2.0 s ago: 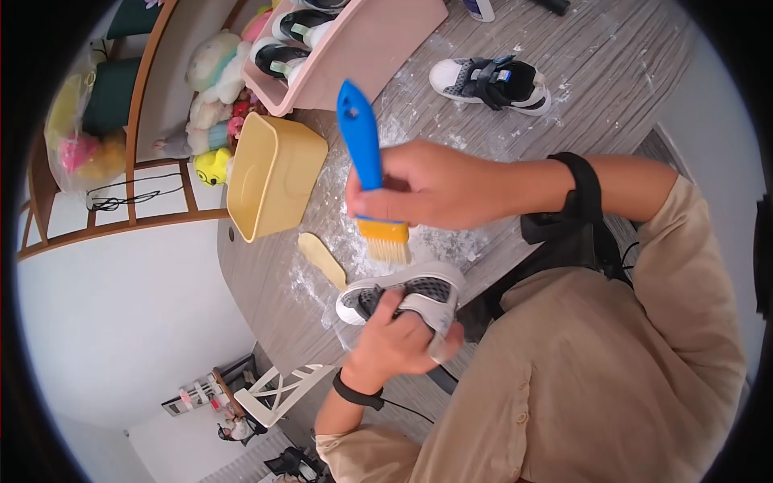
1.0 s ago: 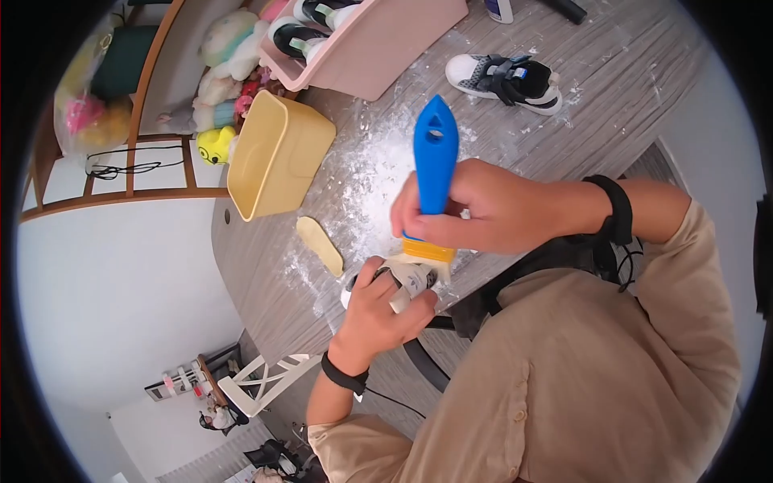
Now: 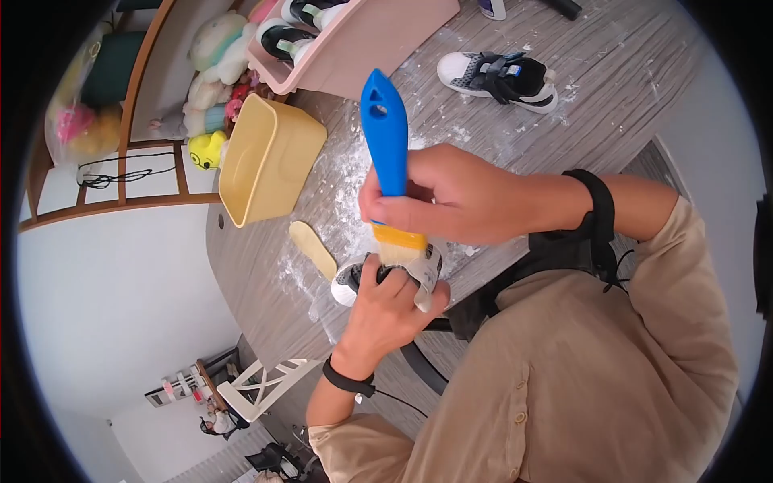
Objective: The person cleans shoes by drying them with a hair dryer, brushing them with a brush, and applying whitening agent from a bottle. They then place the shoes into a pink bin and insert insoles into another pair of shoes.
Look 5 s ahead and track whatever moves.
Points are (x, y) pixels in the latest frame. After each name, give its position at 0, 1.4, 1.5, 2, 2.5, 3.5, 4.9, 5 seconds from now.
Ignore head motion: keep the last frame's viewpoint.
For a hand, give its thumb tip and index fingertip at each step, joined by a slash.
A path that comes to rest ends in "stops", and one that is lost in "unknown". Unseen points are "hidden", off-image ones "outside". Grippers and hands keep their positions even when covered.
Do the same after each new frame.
blue-handled brush: (390, 175) (430, 221) (434, 220) (426, 211) (495, 62) (518, 46) (410, 84) (410, 84)
grey checked sneaker with white toe: (386, 275) (397, 298) (399, 300) (398, 302) (357, 249) (390, 194) (374, 219) (372, 216)
white whitening bottle with blue label: (492, 7) (492, 7) (492, 7) (492, 7) (492, 7) (492, 7) outside (365, 90)
left hand: (425, 294)/(438, 287) (404, 275)/(348, 213) (406, 275)/(350, 213) (395, 282)/(346, 215) (369, 271)/(346, 211) (405, 241)/(438, 217) (377, 220)/(360, 211) (367, 215)/(355, 209)
right hand: (385, 219)/(389, 215) (405, 251)/(399, 242) (408, 253)/(401, 243) (407, 244)/(394, 231) (489, 77)/(487, 74) (513, 54)/(510, 37) (424, 18)/outside (420, 123)/(326, 77)

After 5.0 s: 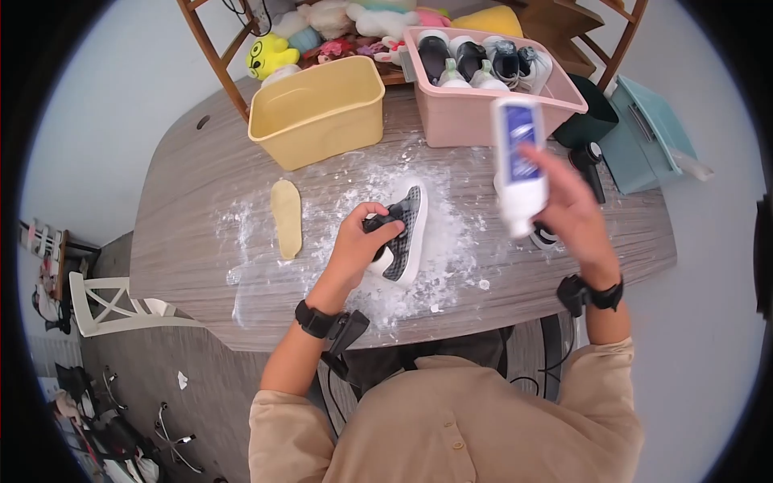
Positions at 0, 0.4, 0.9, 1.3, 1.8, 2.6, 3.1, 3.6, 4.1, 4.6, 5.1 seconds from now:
grey checked sneaker with white toe: (400, 232) (398, 210) stops
white whitening bottle with blue label: (519, 163) (517, 119) (448, 200) (551, 157) (484, 200) (485, 193) (476, 197) (480, 197) (477, 200) (481, 219) (480, 222)
left hand: (399, 227)/(388, 216) (395, 205)/(384, 193) (397, 210)/(405, 197) (398, 219)/(401, 204) (402, 224)/(404, 212) stops
right hand: (541, 210)/(526, 140) (541, 143)/(514, 102) (450, 227)/(451, 155) (539, 176)/(525, 131) (445, 213)/(450, 179) (451, 205)/(452, 177) (449, 218)/(446, 188) (448, 210)/(449, 181) (438, 217)/(436, 190) (439, 234)/(428, 207) (436, 231)/(427, 205)

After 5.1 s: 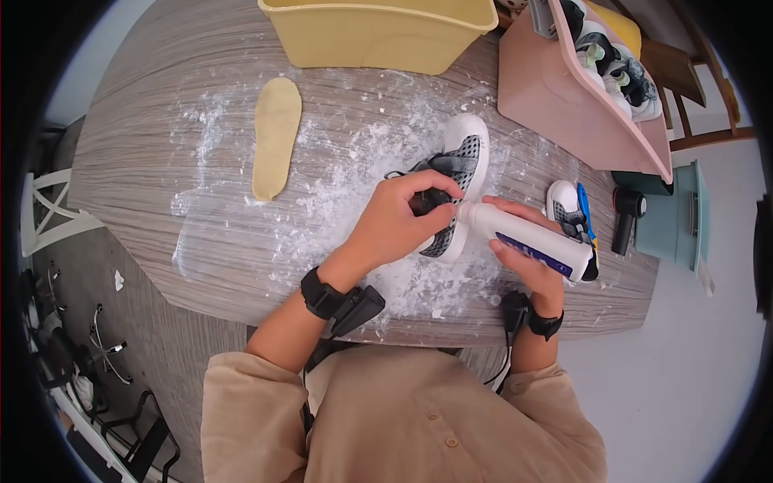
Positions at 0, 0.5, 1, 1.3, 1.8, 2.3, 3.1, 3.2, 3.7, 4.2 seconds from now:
white whitening bottle with blue label: (529, 239) (551, 207) (537, 216) (538, 227) (535, 245) (526, 253) (524, 244) (524, 244) (528, 232) (538, 208)
left hand: (446, 212)/(453, 199) (448, 212)/(456, 196) (449, 212)/(456, 196) (448, 211)/(456, 195) (448, 211)/(455, 195) (446, 210)/(456, 195) (445, 212)/(461, 176) (446, 211)/(460, 167) (447, 212)/(452, 155) (449, 210)/(453, 156)
right hand: (491, 243)/(494, 204) (525, 217)/(517, 185) (516, 226)/(518, 190) (521, 235)/(522, 202) (503, 251)/(520, 219) (491, 256)/(508, 218) (488, 240)/(504, 202) (488, 239)/(506, 201) (489, 227)/(508, 189) (501, 203)/(519, 171)

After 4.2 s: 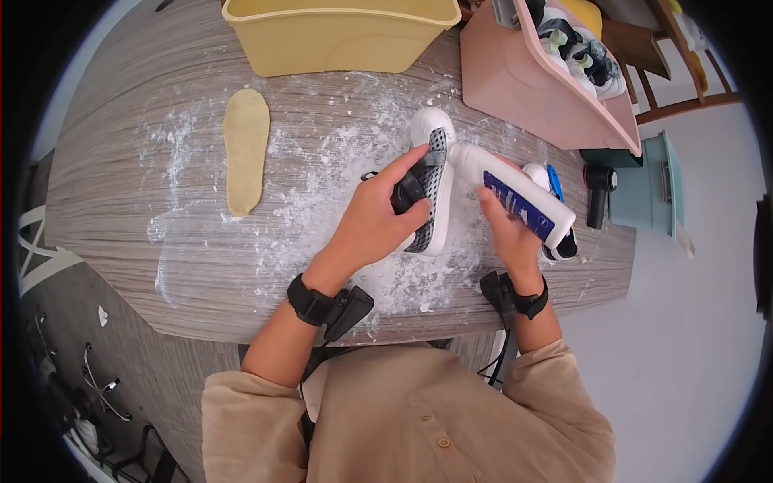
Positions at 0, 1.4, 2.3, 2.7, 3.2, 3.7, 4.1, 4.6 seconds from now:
white whitening bottle with blue label: (513, 193) (501, 92) (514, 109) (520, 132) (522, 167) (518, 191) (513, 208) (509, 232)
right hand: (476, 192)/(491, 159) (468, 107)/(474, 102) (483, 117)/(491, 109) (487, 138)/(496, 125) (486, 172)/(493, 158) (480, 191)/(492, 163) (475, 209)/(489, 176) (473, 240)/(483, 206)

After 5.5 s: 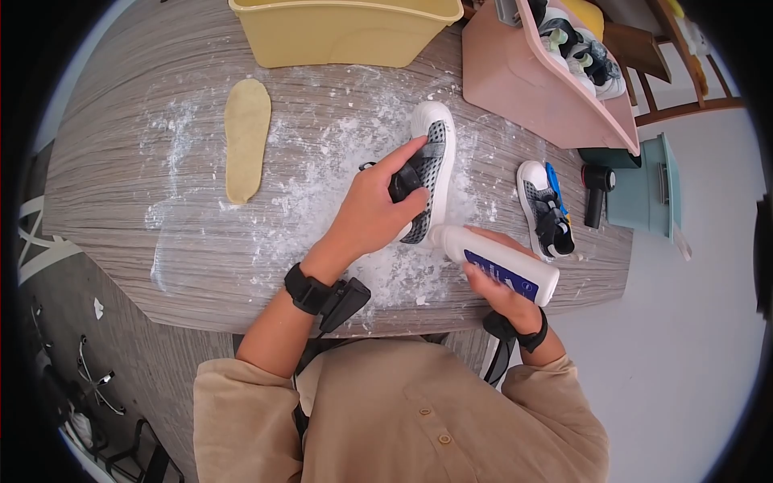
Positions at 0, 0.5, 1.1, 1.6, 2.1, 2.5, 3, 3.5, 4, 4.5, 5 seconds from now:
grey checked sneaker with white toe: (422, 173) (422, 174) (424, 175) (427, 171) (429, 175) (470, 134) (533, 107) (527, 132) (523, 128) (520, 109) (514, 109)
white whitening bottle with blue label: (499, 263) (507, 210) (504, 240) (505, 267) (519, 224) (572, 144) (614, 131) (610, 132) (617, 145) (622, 153) (621, 159)
left hand: (421, 196)/(423, 144) (423, 194)/(423, 143) (422, 196)/(424, 144) (424, 234)/(427, 145) (429, 224)/(441, 153) (477, 189)/(497, 134) (540, 174)/(550, 107) (527, 173)/(535, 109) (528, 156)/(535, 109) (536, 162)/(545, 125) (534, 159)/(538, 113)
right hand: (463, 269)/(470, 232) (468, 213)/(481, 180) (466, 242)/(477, 205) (469, 266)/(479, 228) (486, 229)/(496, 215) (556, 150)/(545, 138) (597, 135)/(585, 119) (594, 135)/(574, 118) (595, 151)/(588, 130) (596, 161)/(596, 133) (588, 164)/(595, 135)

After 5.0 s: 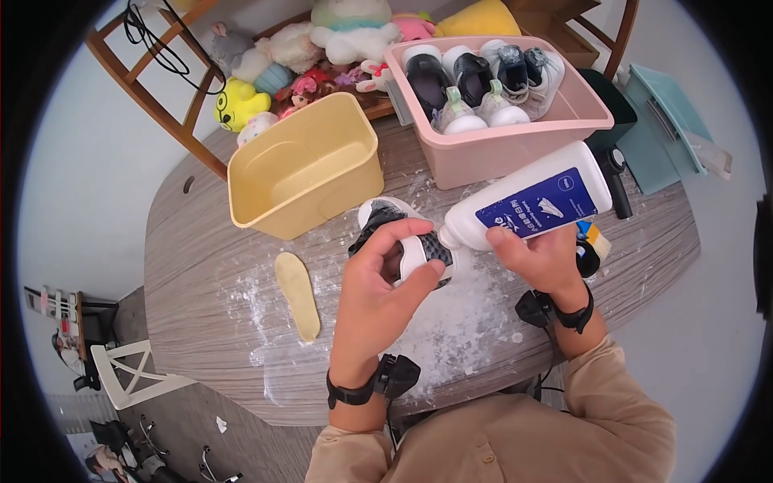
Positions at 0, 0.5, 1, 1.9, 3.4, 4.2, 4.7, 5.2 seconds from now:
grey checked sneaker with white toe: (403, 242) (391, 241) (380, 240) (383, 240) (404, 246) (405, 247) (395, 235) (397, 244)
white whitening bottle with blue label: (528, 199) (520, 259) (497, 314) (515, 291) (530, 189) (549, 207) (532, 244) (547, 218)
left hand: (438, 266)/(428, 225) (413, 247)/(401, 216) (375, 237)/(365, 207) (398, 251)/(385, 212) (426, 275)/(420, 238) (434, 278)/(403, 211) (414, 253)/(376, 206) (428, 282)/(401, 208)
right hand: (486, 238)/(491, 199) (469, 276)/(463, 234) (478, 296)/(451, 269) (472, 291)/(468, 243) (497, 225)/(502, 186) (502, 239)/(512, 199) (482, 279)/(478, 226) (496, 249)/(499, 195)

